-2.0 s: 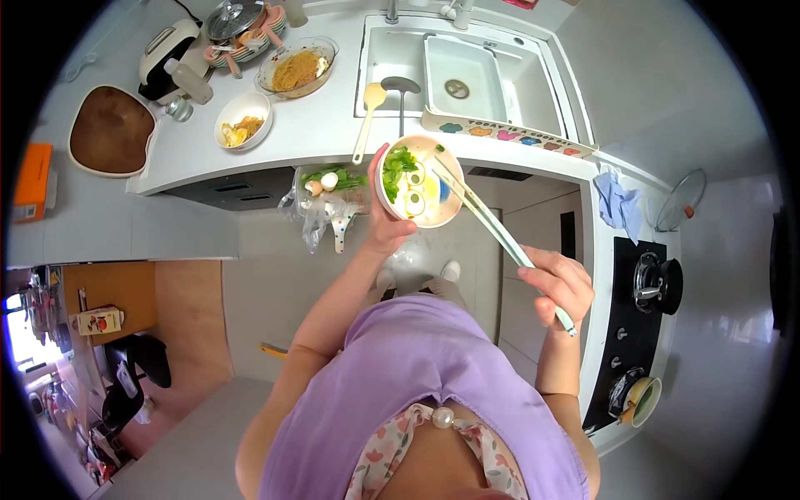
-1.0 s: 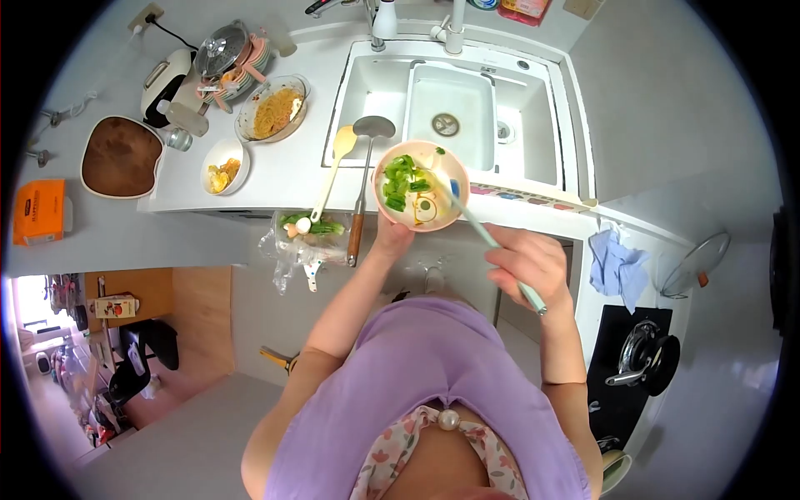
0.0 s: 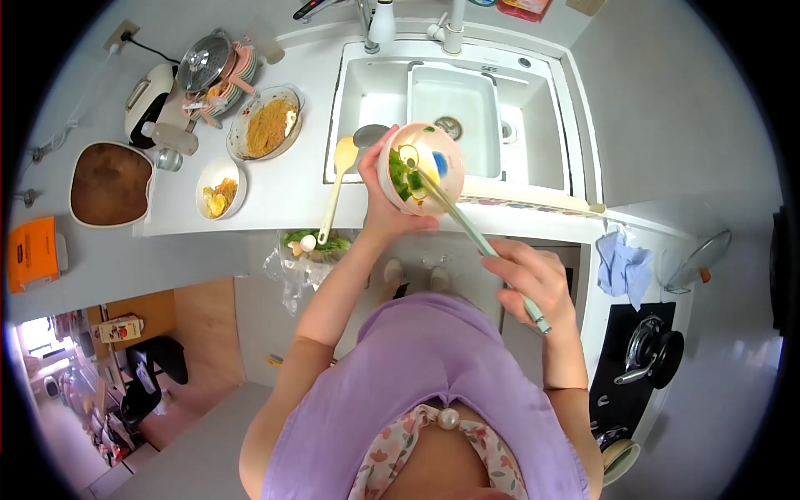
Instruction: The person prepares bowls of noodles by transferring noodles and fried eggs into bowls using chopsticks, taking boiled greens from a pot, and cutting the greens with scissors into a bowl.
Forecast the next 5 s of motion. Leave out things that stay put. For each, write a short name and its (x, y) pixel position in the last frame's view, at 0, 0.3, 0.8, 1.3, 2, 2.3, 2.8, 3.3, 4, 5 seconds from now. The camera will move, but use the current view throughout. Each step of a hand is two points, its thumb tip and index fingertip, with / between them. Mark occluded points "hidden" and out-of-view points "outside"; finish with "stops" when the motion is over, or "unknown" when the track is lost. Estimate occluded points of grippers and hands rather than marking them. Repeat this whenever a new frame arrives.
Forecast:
pink cartoon bowl: (421, 170) (446, 142) (522, 141) (550, 153) (558, 145) (565, 134) (571, 125) (565, 123) (365, 192) (162, 277)
pair of pale green chopsticks: (475, 236) (489, 210) (550, 208) (587, 220) (570, 206) (573, 199) (575, 189) (581, 186) (429, 239) (139, 324)
left hand: (440, 224)/(379, 143) (459, 187)/(417, 110) (520, 172)/(502, 107) (544, 184)/(534, 118) (556, 167)/(559, 117) (563, 156)/(565, 112) (574, 145)/(575, 104) (569, 141)/(565, 100) (358, 242)/(352, 182) (152, 303)/(165, 264)
right hand: (499, 296)/(495, 261) (503, 247)/(495, 227) (547, 233)/(550, 217) (581, 247)/(590, 234) (565, 228)/(570, 216) (566, 214)/(572, 203) (568, 198)/(572, 188) (576, 200)/(576, 189) (457, 257)/(449, 253) (141, 332)/(142, 329)

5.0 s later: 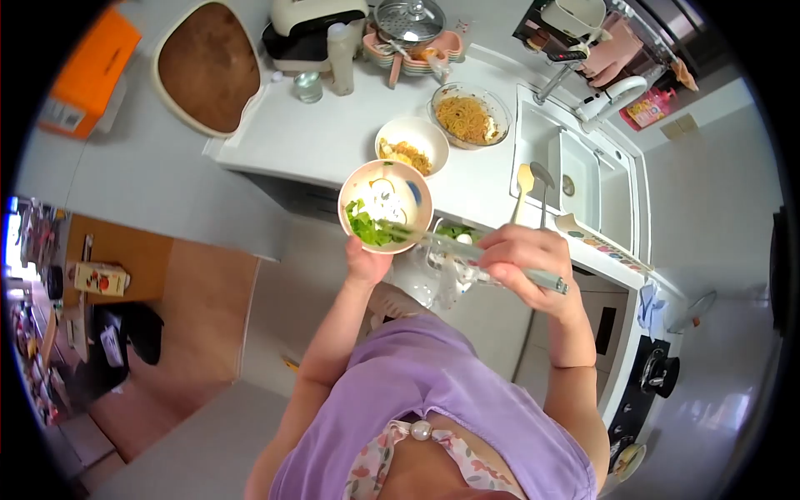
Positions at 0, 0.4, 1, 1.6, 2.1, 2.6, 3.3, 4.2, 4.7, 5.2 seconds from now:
pink cartoon bowl: (385, 206) (335, 124) (328, 86) (357, 89) (368, 92) (394, 86) (439, 86) (445, 86) (446, 87) (438, 95)
pair of pale green chopsticks: (472, 254) (522, 132) (481, 131) (488, 132) (505, 133) (539, 94) (572, 70) (496, 108) (502, 51) (475, 86)
portion of noodles: (464, 117) (464, 117) (464, 117) (469, 123) (483, 122) (516, 80) (540, 54) (455, 99) (456, 116) (436, 107)
left hand: (352, 237)/(372, 192) (296, 129)/(319, 112) (298, 78)/(326, 76) (326, 81)/(354, 83) (336, 82)/(361, 87) (368, 79)/(389, 83) (420, 77)/(436, 84) (419, 82)/(441, 84) (421, 77)/(447, 85) (406, 78)/(432, 90)
right hand: (491, 267)/(499, 262) (533, 123)/(527, 134) (492, 127)/(485, 134) (507, 136)/(495, 139) (528, 156)/(518, 152) (570, 122)/(558, 118) (604, 97)/(592, 92) (528, 111)/(514, 112) (515, 30)/(510, 52) (484, 86)/(484, 98)

